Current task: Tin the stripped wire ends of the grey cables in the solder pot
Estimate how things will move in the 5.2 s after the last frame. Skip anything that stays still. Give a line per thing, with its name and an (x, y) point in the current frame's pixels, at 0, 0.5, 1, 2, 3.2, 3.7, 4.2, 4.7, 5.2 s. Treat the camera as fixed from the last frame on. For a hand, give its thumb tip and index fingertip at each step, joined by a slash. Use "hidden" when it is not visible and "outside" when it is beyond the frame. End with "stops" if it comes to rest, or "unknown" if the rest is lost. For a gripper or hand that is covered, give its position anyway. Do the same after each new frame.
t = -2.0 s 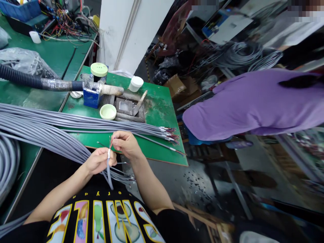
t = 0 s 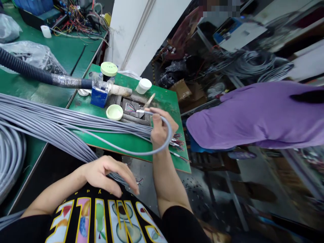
grey cable with stripped wire ends: (169, 132) (144, 118) (140, 117) (155, 111) (123, 166) (123, 172) (127, 173) (129, 174) (129, 173)
left hand: (125, 190)/(137, 185) (124, 159)/(129, 161) (125, 160)/(129, 162) (125, 160)/(129, 160) (118, 149)/(123, 153) (119, 157)/(124, 161) (122, 157)/(125, 163) (128, 162)/(130, 166) (128, 161)/(126, 162)
right hand: (152, 116)/(146, 111) (125, 103)/(122, 105) (119, 102)/(118, 106) (146, 97)/(143, 101) (125, 168)/(117, 169) (126, 175)/(117, 175) (131, 176)/(119, 174) (128, 169)/(127, 170) (125, 166)/(126, 173)

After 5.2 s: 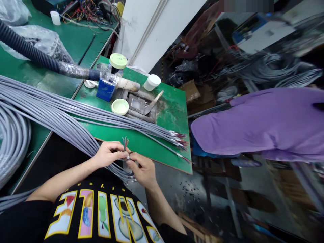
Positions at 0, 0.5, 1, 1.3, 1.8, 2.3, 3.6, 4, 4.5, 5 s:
grey cable with stripped wire ends: (131, 165) (129, 161) (128, 154) (127, 154) (123, 151) (123, 150) (143, 135) (140, 132) (146, 129) (143, 127)
left hand: (130, 154)/(128, 156) (127, 147)/(124, 145) (122, 145)/(123, 145) (120, 143)/(124, 142) (118, 135)/(118, 133) (117, 134)/(116, 135) (116, 134)/(118, 133) (117, 136)/(119, 136) stops
right hand: (127, 159)/(127, 165) (125, 156)/(126, 163) (124, 150)/(124, 158) (122, 149)/(123, 157) (119, 147)/(122, 157) (119, 146)/(122, 154) (127, 107)/(128, 111) (123, 106)/(122, 108) (134, 101)/(132, 104) (144, 103)/(142, 105)

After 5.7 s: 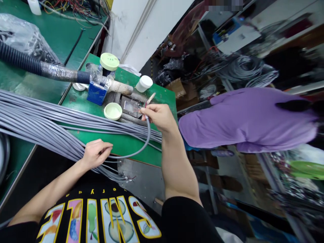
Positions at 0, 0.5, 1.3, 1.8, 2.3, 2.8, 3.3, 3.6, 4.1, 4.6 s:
grey cable with stripped wire ends: (148, 136) (151, 157) (147, 191) (146, 186) (147, 182) hidden hidden hidden hidden hidden
grey cable with stripped wire ends: (154, 144) (154, 144) (154, 144) (154, 144) (154, 144) (154, 144) (161, 148) (181, 149) (172, 150) (185, 151)
grey cable with stripped wire ends: hidden hidden hidden hidden hidden (121, 135) (130, 139) (141, 142) (138, 145) (147, 151)
left hand: (111, 147)/(113, 147) (111, 147)/(113, 147) (129, 146)/(130, 146) (130, 156)/(131, 156) (121, 147)/(122, 147) (112, 136)/(110, 134) (122, 143)/(116, 143) (121, 145)/(121, 139) unknown
right hand: (140, 109)/(142, 117) (140, 130)/(141, 141) (151, 169)/(144, 173) (143, 164)/(139, 169) (146, 164)/(141, 169) (115, 177)/(111, 176) (149, 139)/(147, 136) (172, 142)/(171, 139) (168, 143)/(164, 152) (204, 154)/(187, 150)

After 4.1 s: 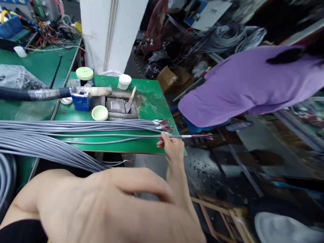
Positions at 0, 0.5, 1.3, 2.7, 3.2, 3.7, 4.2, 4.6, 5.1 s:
grey cable with stripped wire ends: (165, 136) (171, 133) (138, 125) hidden hidden hidden hidden hidden hidden
grey cable with stripped wire ends: (129, 139) (128, 140) (137, 145) (125, 172) (123, 172) (122, 171) (123, 171) (124, 168) (122, 169)
right hand: (158, 130)/(158, 140) (187, 130)/(173, 131) (137, 156)/(129, 153) (120, 161)/(117, 172) (122, 162)/(120, 173) (122, 161)/(121, 172) (115, 158)/(116, 144) (121, 150)/(119, 151) (119, 151)/(119, 155)

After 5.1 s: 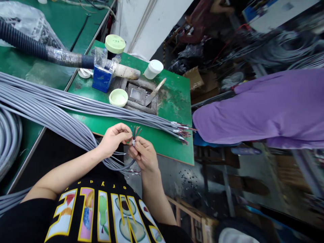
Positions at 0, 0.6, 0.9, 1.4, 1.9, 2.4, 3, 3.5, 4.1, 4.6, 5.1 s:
grey cable with stripped wire ends: (134, 161) (132, 160) (131, 161) (131, 161) (133, 158) (137, 157) (134, 157) (134, 153) (141, 131) (141, 131) (148, 125)
left hand: (133, 135)/(130, 134) (134, 135)/(131, 134) (133, 134)/(131, 133) (137, 137)/(132, 135) (134, 137)/(127, 137) (124, 130)/(120, 131) (126, 134)/(120, 140) (124, 130)/(117, 135) (116, 131)/(114, 133) stops
right hand: (134, 141)/(131, 145) (135, 141)/(130, 145) (134, 141)/(129, 145) (133, 142)/(129, 147) (128, 138)/(126, 132) (135, 135)/(131, 138) (130, 135)/(127, 140) (127, 127)/(125, 132) (119, 96)/(119, 101) (119, 97)/(119, 99) (141, 94)/(141, 99)

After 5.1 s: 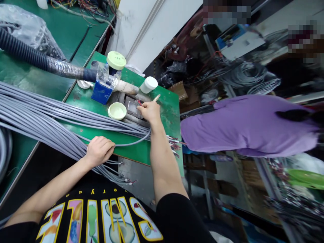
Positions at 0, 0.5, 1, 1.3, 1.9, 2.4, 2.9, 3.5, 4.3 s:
grey cable with stripped wire ends: (144, 138) (143, 139) (151, 146) (156, 154) (144, 168) (145, 172) (139, 171) (129, 179) (125, 176)
left hand: (114, 145)/(115, 146) (114, 146)/(115, 146) (113, 145)/(114, 146) (113, 145)/(114, 145) (133, 143)/(131, 137) (133, 146)/(136, 147) unknown
right hand: (138, 107)/(138, 112) (137, 108)/(136, 112) (145, 113)/(147, 122) (149, 124)/(150, 133) (132, 139)/(131, 145) (142, 149)/(132, 140) (138, 157)/(132, 145) (162, 141)/(155, 144) (150, 144)/(144, 150)

